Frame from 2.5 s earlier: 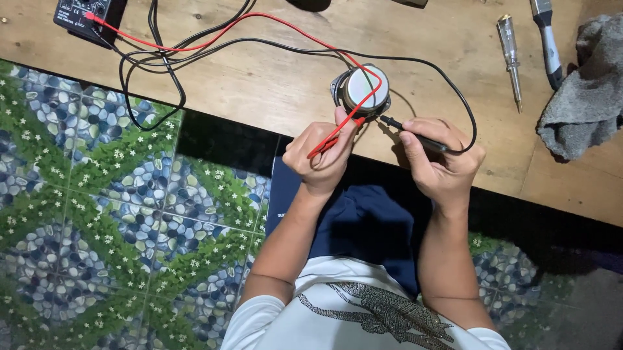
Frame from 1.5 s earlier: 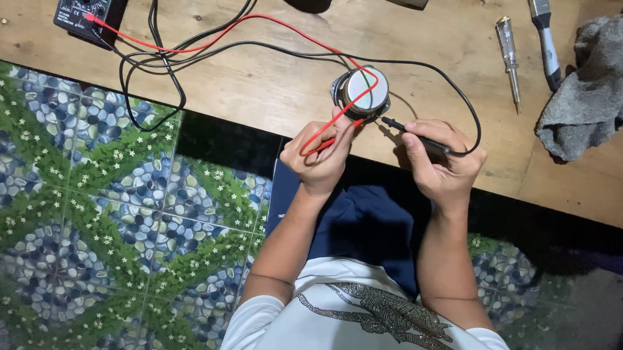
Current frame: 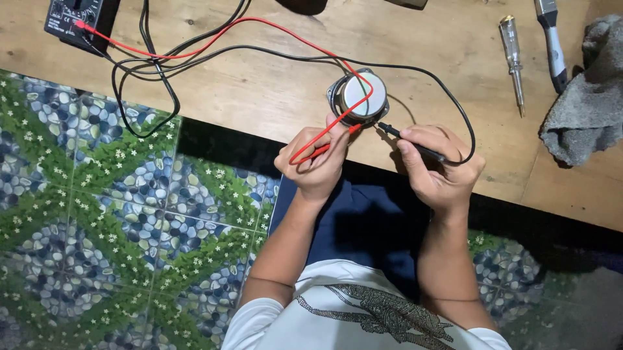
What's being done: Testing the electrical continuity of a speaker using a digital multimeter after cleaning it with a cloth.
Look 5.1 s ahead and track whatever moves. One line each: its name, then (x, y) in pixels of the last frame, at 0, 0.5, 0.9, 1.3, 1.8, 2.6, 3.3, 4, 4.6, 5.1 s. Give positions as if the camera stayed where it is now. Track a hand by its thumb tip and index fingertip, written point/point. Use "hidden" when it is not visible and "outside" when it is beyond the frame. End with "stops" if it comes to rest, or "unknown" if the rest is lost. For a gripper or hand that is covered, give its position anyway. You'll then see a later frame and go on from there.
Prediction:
left hand: (331, 114)/(330, 152) (333, 114)/(334, 152) (333, 113)/(336, 148) (333, 112)/(332, 150) (334, 112)/(335, 148) (332, 113)/(334, 147) (332, 111)/(333, 146) (334, 108)/(334, 144) (332, 111)/(335, 147) (333, 107)/(335, 141)

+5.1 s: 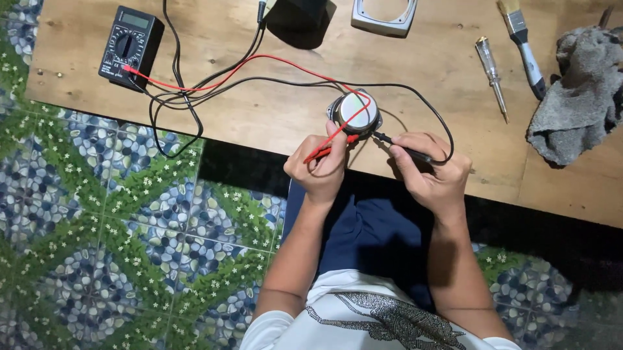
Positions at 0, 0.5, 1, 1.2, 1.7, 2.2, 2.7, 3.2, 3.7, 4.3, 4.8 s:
small round speaker driver: (355, 113) (354, 102) (349, 24) outside outside outside outside outside stops
red multimeter probe: (334, 147) (335, 129) (331, 19) (333, 0) outside outside outside outside outside outside outside
black multimeter probe: (403, 149) (405, 129) (397, 28) outside outside outside outside outside outside stops
left hand: (329, 123)/(333, 152) (340, 102)/(337, 130) (338, 6)/(331, 36) outside/(330, 9) outside outside outside outside outside outside outside
right hand: (395, 144)/(397, 144) (395, 125)/(395, 124) (386, 31)/(385, 27) outside outside outside outside outside outside outside outside

